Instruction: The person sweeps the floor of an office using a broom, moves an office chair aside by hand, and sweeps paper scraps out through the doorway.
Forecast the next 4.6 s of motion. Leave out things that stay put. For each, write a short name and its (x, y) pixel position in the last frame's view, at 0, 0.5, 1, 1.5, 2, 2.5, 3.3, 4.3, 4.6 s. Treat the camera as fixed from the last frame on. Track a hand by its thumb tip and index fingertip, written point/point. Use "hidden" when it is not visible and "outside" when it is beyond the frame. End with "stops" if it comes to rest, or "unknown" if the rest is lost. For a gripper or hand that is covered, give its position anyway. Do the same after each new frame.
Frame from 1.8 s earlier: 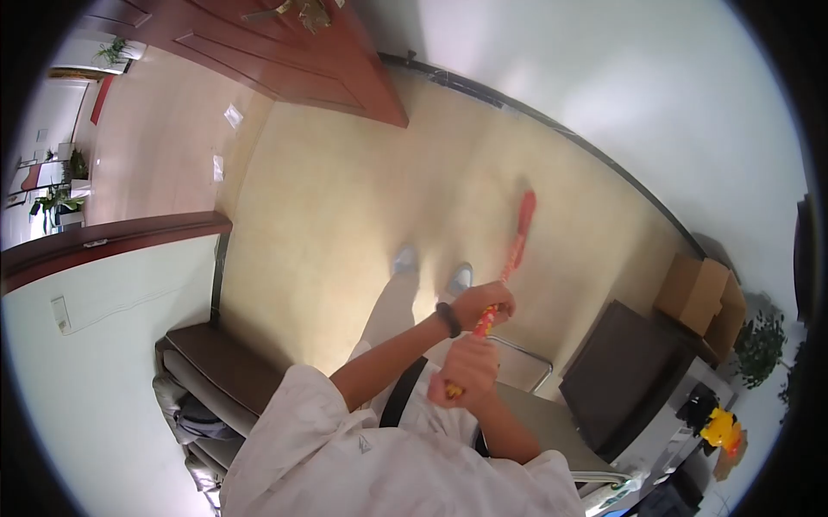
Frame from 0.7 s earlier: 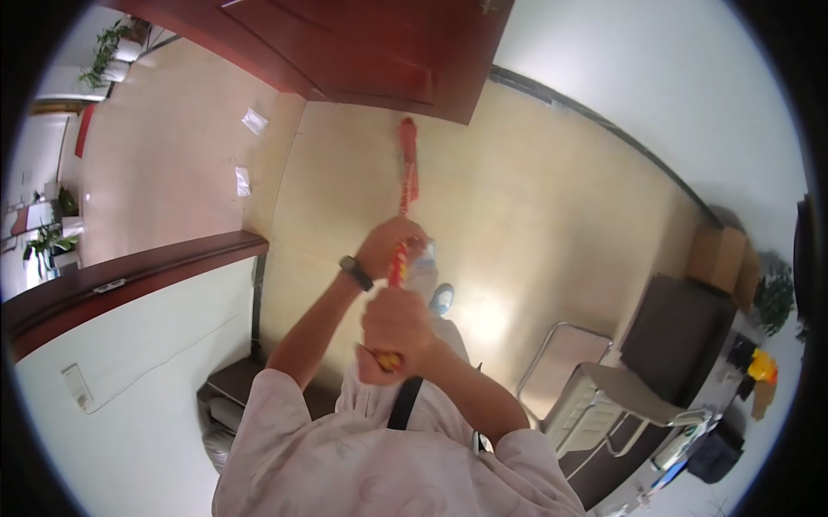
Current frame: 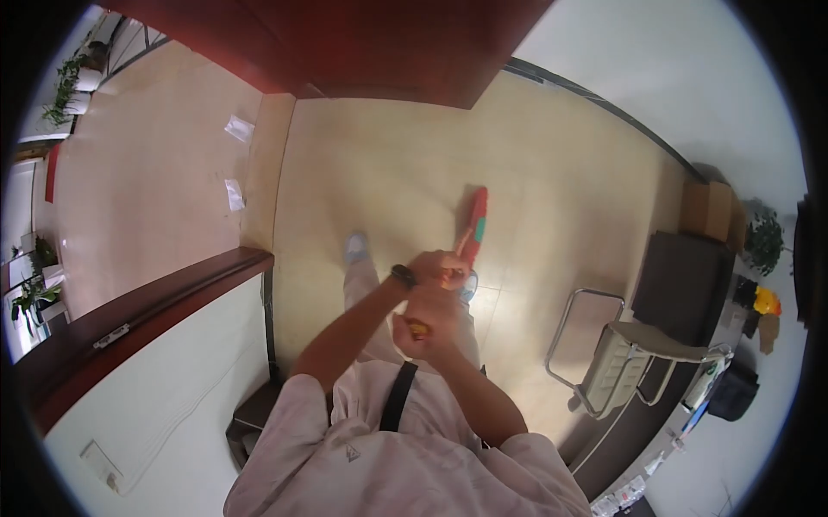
red broom with patterned handle: (463, 246) (211, 173) (210, 163) (518, 122) (351, 71) (182, 96) (649, 61) (668, 27) (602, 58)
dark red wooden door: (362, 45) (362, 45) (362, 45) (362, 45) (362, 45) (362, 45) outside (225, 37) (228, 126)
left hand: (460, 280)/(459, 278) (228, 205)/(226, 205) (250, 203)/(251, 196) (495, 175)/(499, 174) (346, 127)/(348, 121) (197, 132)/(196, 126) outside (482, 71)/(470, 75) (434, 157)/(419, 158)
right hand: (390, 314)/(408, 322) (145, 259)/(150, 255) (203, 259)/(217, 259) (446, 201)/(467, 197) (238, 145)/(252, 136) (120, 158)/(128, 149) (679, 137)/(690, 142) (700, 50)/(699, 62) (681, 89)/(677, 91)

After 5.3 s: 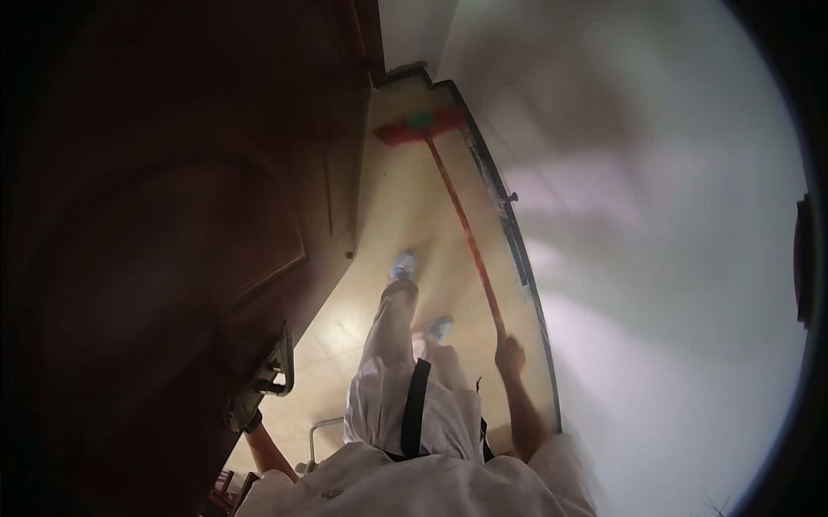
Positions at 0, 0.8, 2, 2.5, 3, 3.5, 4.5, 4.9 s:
red broom with patterned handle: (466, 230) (480, 263) (493, 356) (478, 292) (442, 225) (474, 351) (473, 403) (488, 423)
dark red wooden door: (188, 233) (209, 204) (201, 163) (172, 168) (175, 212) (195, 159) (429, 156) (452, 107)
left hand: (217, 404)/(217, 388) (204, 401)/(200, 382) (172, 379)/(172, 353) (179, 377)/(175, 347) (192, 400)/(185, 372) (184, 379)/(181, 344) (394, 482)/(386, 470) (552, 465)/(569, 428)
right hand: (501, 337)/(503, 347) (496, 354)/(496, 362) (482, 423)/(468, 437) (472, 378)/(466, 385) (465, 306)/(472, 315) (485, 419)/(485, 424) (449, 473)/(449, 468) (445, 485)/(447, 483)

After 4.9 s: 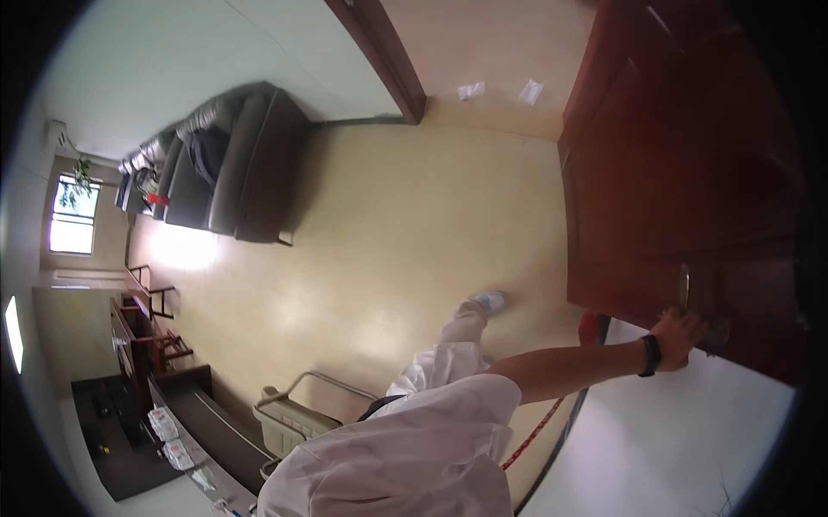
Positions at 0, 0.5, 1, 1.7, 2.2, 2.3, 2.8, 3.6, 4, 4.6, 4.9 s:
red broom with patterned handle: (546, 419) (487, 474) (522, 516) (586, 443) (559, 341) (554, 331) (522, 422) (534, 236) (517, 96) (544, 265) (554, 264)
dark red wooden door: (679, 194) (677, 257) (654, 230) stops
left hand: (678, 361)/(695, 326) (663, 366)/(678, 348) (565, 458)/(593, 451) (561, 437)/(565, 440) (530, 342)/(534, 346) (524, 334)/(527, 338) (490, 428)/(495, 431) (497, 256)/(499, 256) (497, 131)/(499, 134) (517, 315)/(526, 315) (529, 281)/(542, 284)
right hand: (476, 461)/(469, 464) outside/(436, 510) outside (569, 445)/(566, 455) (508, 341)/(513, 358) (499, 337)/(505, 353) (431, 509)/(438, 503) (501, 203)/(494, 216) (503, 131)/(491, 142) (508, 295)/(493, 304) (524, 214)/(520, 227)

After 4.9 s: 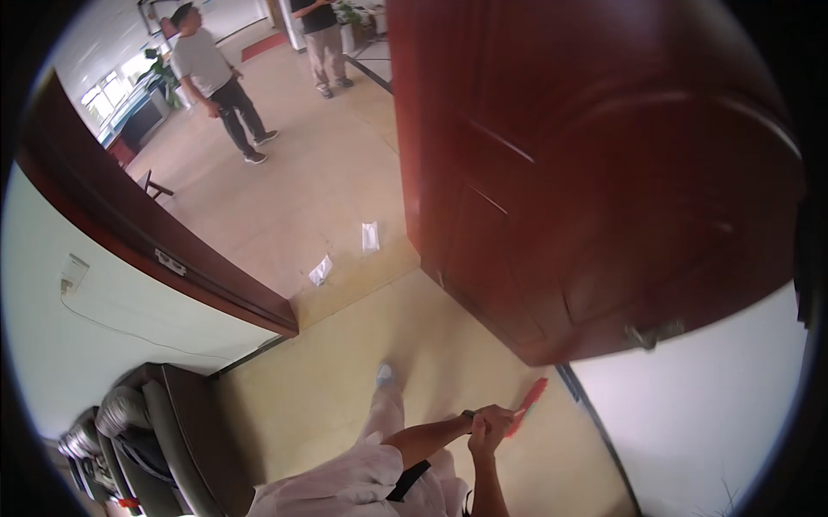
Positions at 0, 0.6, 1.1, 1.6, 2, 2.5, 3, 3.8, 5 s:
red broom with patterned handle: (517, 414) (340, 268) (262, 423) outside outside outside outside outside outside
left hand: (506, 430)/(516, 422) (364, 300)/(367, 291) (347, 439)/(343, 434) outside outside outside outside outside outside
right hand: (476, 416)/(478, 422) (306, 284)/(313, 288) (304, 468)/(320, 461) outside outside unknown

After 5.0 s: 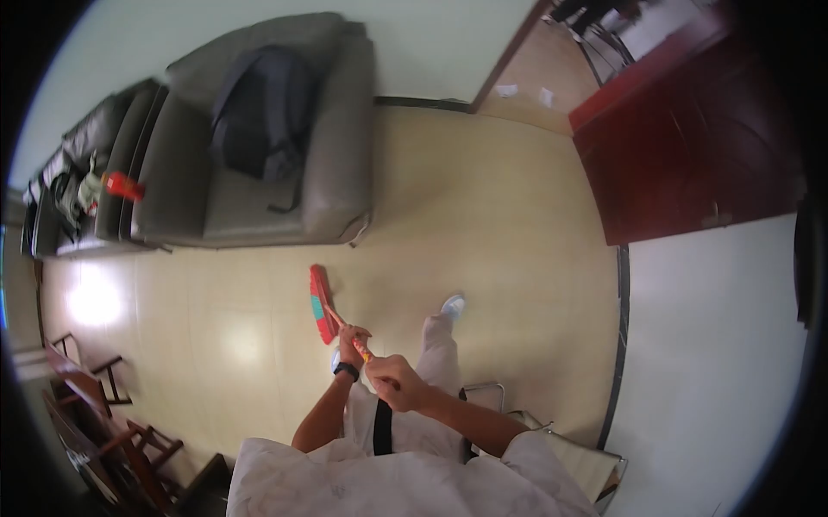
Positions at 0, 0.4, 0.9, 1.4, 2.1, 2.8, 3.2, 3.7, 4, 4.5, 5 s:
red broom with patterned handle: (339, 323) (519, 229) (583, 172) (597, 191) (581, 81) (578, 56) (618, 66) (627, 80) (600, 53) (577, 25) (584, 27)
crumpled white paper scrap: (506, 90) (506, 90) (506, 90) (506, 90) (506, 90) (506, 90) (506, 90) (506, 90) (506, 90) outside outside
left hand: (365, 337)/(367, 335) (496, 253)/(500, 254) (560, 209)/(565, 205) (580, 238)/(583, 235) (571, 117)/(571, 117) (567, 86)/(569, 87) (609, 94)/(613, 96) (621, 107)/(623, 108) (598, 81)/(601, 81) (577, 50)/(578, 50) (583, 54)/(582, 51)
right hand: (377, 384)/(388, 384) (549, 268)/(555, 272) (607, 201)/(615, 206) (650, 185)/(641, 192) (611, 64)/(607, 66) (607, 59)/(604, 61) (652, 75)/(649, 80) (648, 68)/(647, 72) (623, 41)/(624, 45) (605, 21)/(605, 25) (619, 28)/(620, 31)

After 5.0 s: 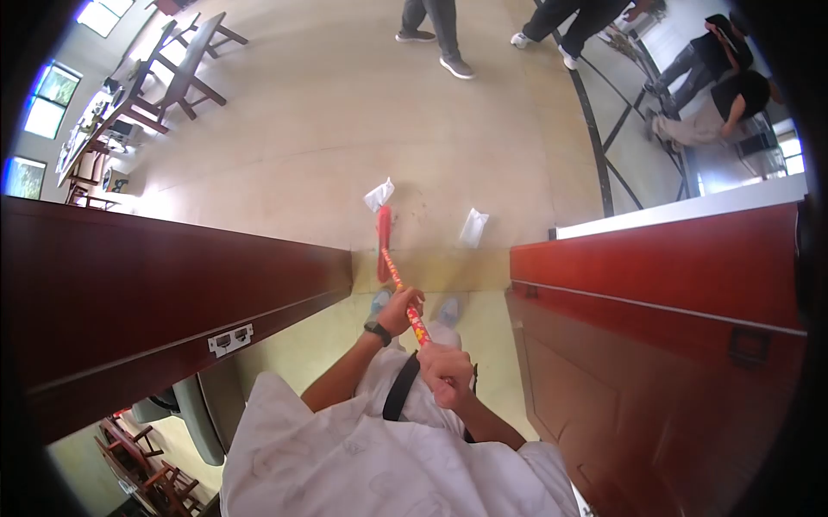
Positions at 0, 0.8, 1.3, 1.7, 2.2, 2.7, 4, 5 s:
red broom with patterned handle: (396, 280) (391, 229) (304, 267) (321, 240) (442, 200) (391, 143) (428, 150) (520, 239)
crumpled white paper scrap: (379, 195) (373, 175) (403, 180) (403, 180) (436, 164) (467, 152) stops
left hand: (420, 312)/(421, 303) (439, 241)/(436, 236) (373, 270)/(354, 241) (379, 237)/(361, 222) (481, 229)/(470, 208) (435, 171)/(437, 160) (456, 195)/(457, 192) (504, 281)/(513, 281)
right hand: (429, 381)/(437, 380) (429, 263)/(440, 274) (345, 294)/(360, 303) (381, 235)/(385, 247) (503, 217)/(506, 231) (471, 151)/(474, 167) (476, 184)/(475, 199) (499, 264)/(500, 277)

